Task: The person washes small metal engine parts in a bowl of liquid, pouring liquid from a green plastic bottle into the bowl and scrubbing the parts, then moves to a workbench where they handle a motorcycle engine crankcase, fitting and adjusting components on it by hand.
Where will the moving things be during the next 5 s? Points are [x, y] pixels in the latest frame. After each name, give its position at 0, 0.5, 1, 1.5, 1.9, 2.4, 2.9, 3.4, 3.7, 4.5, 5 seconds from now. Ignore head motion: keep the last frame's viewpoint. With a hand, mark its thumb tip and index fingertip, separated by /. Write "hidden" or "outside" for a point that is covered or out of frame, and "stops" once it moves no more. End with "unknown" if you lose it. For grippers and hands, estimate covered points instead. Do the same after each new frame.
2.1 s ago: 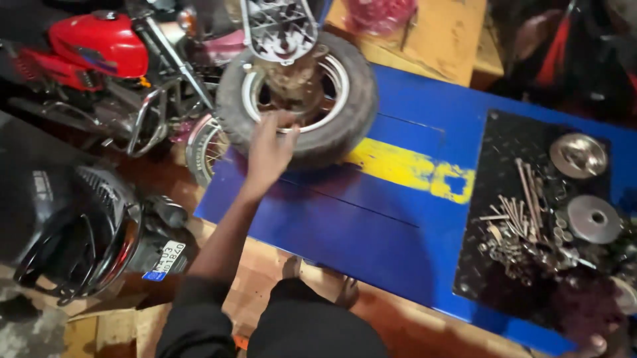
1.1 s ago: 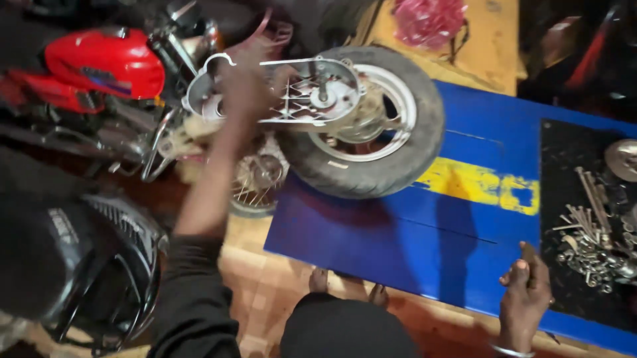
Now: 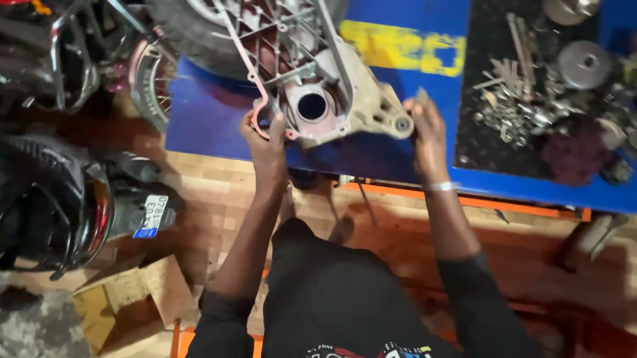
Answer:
engine crankcase with attached scooter wheel: [279, 35] [291, 10] [274, 10] outside outside outside outside outside outside outside outside
flat metal scraper blade: [420, 101] [451, 57] [388, 78] [390, 82] outside [337, 1] [342, 3] hidden hidden hidden hidden
left hand: [280, 115]/[260, 106] [319, 102]/[295, 98] [308, 122]/[275, 93] [309, 131]/[281, 89] [309, 127]/[284, 89] [308, 129]/[282, 89] [307, 126]/[280, 87] [311, 131]/[282, 94] [316, 127]/[287, 90] [272, 73]/[255, 53] [229, 52]/[213, 26]
right hand: [416, 106]/[409, 105] [450, 61]/[440, 63] [390, 76]/[387, 62] [393, 93]/[386, 81] outside outside outside [383, 56]/[368, 45] [386, 63]/[376, 52] outside outside

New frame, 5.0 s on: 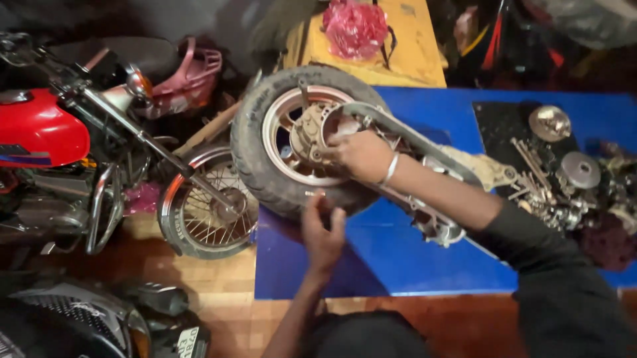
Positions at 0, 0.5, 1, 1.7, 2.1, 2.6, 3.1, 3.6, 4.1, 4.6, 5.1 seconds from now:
engine crankcase with attached scooter wheel: [348, 149] [363, 151] [360, 145] [365, 147] [366, 144] [366, 144] [370, 147] [368, 149] [369, 147] [341, 141] [349, 142]
flat metal scraper blade: hidden [407, 206] [389, 188] [364, 163] [363, 162] [375, 172] [371, 175] [438, 228] [510, 284] [583, 269] [566, 258]
left hand: [339, 211]/[321, 191] [314, 167]/[303, 145] [318, 175]/[315, 147] [322, 157]/[316, 150] [323, 155]/[315, 150] [321, 153]/[314, 148] [321, 150]/[317, 146] [318, 148]/[314, 144] [311, 160]/[299, 148] [254, 171]/[249, 178] [260, 170]/[259, 174]
right hand: [340, 166]/[327, 158] [426, 212]/[406, 203] [362, 159]/[353, 150] [380, 164]/[360, 158] [377, 166]/[362, 163] [377, 167]/[364, 162] [386, 178]/[373, 169] [481, 220]/[465, 215] [501, 284]/[500, 274] [567, 261]/[571, 257] [489, 246]/[518, 218]

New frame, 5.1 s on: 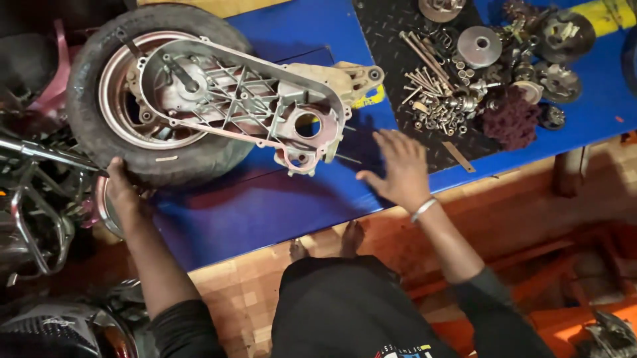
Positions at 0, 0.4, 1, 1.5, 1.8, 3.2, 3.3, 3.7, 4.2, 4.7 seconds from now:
engine crankcase with attached scooter wheel: [209, 97] [210, 99] [216, 218] [189, 198] [215, 140] [243, 77] [242, 81] stops
flat metal scraper blade: [458, 156] [458, 156] [458, 156] [458, 156] [458, 156] [458, 156] [458, 156] [456, 158] [501, 150] [626, 140]
left hand: [114, 158]/[127, 161] [120, 150]/[110, 147] [45, 320]/[48, 300] outside outside unknown
right hand: [359, 169]/[378, 131] [364, 160]/[363, 131] [408, 248]/[394, 197] [441, 234]/[408, 190] [436, 202]/[409, 178] [418, 126]/[407, 118] [464, 101]/[454, 98] [450, 158]/[458, 150] [500, 155]/[510, 145] [602, 154]/[629, 146]

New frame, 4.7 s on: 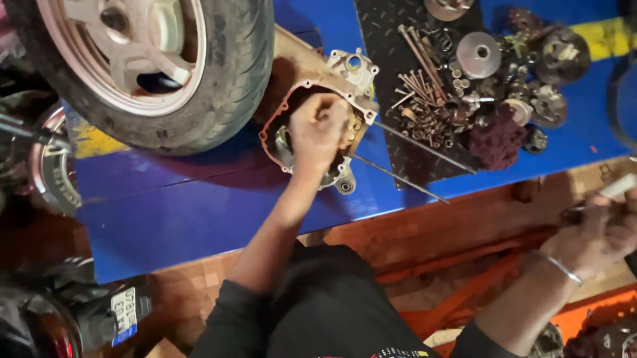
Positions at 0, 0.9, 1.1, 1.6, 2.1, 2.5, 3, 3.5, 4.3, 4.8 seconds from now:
flat metal scraper blade: [612, 191] [322, 202] [338, 188] [343, 110] [316, 102] [315, 101] [297, 100] [285, 106] [267, 117] [382, 107]
left hand: [344, 108]/[346, 109] [321, 183]/[326, 182] [329, 174]/[330, 170] [272, 163]/[274, 159] [274, 164]/[275, 162] [267, 161]/[268, 157] [263, 164]/[262, 160] [265, 166]/[264, 161] [253, 166]/[252, 158] [284, 95]/[278, 85]
right hand: [585, 199]/[612, 196] [352, 251]/[349, 188] [343, 189]/[348, 168] [349, 104]/[355, 86] [327, 98]/[334, 81] [321, 92]/[328, 77] [310, 95]/[315, 80] [297, 98]/[301, 83] [277, 106]/[276, 90] [394, 87]/[392, 79]

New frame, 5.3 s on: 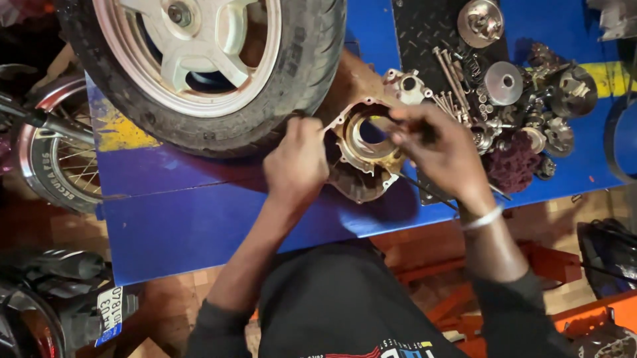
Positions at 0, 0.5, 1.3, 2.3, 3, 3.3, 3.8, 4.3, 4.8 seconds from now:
flat metal scraper blade: [390, 127] [359, 91] [345, 100] [337, 103] [390, 107] [365, 118] [310, 152] [387, 90] [392, 93]
left hand: [321, 138]/[318, 130] [275, 195]/[270, 201] [318, 195]/[315, 192] [306, 189]/[305, 188] [330, 153]/[320, 133] [334, 145]/[322, 122] [301, 170]/[295, 157] [295, 171]/[292, 163] [310, 168]/[293, 151]
right hand: [398, 134]/[399, 113] [358, 92]/[355, 82] [351, 98]/[355, 87] [342, 101]/[347, 92] [393, 104]/[396, 99] [358, 115]/[364, 112] [330, 132]/[333, 126] [386, 87]/[382, 82] [405, 103]/[381, 100]

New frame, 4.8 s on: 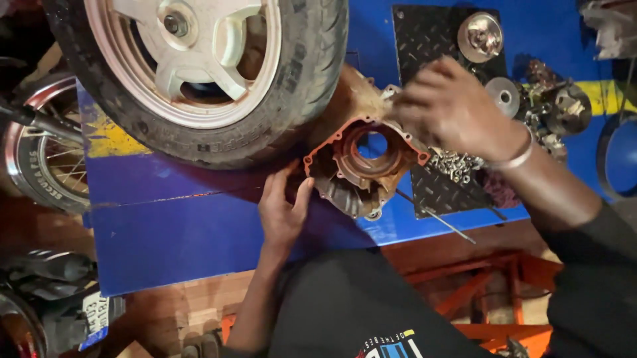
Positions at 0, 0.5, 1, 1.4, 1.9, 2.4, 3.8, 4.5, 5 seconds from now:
flat metal scraper blade: [396, 107] [396, 119] [402, 99] [386, 102] [384, 99] [414, 82] hidden hidden hidden
left hand: [310, 179]/[293, 161] [296, 176]/[288, 168] [286, 177]/[280, 171] [294, 177]/[288, 173] [290, 180]/[287, 176] [341, 148]/[333, 130] [327, 177]/[323, 167] [332, 188]/[331, 181] [307, 187]/[308, 180]
right hand: [409, 118]/[385, 115] [403, 122]/[385, 121] [402, 107]/[397, 92] [386, 108]/[372, 106] [389, 110]/[371, 110] [419, 89]/[413, 92] [375, 130]/[388, 126] [354, 130]/[371, 126] [350, 122]/[355, 120]

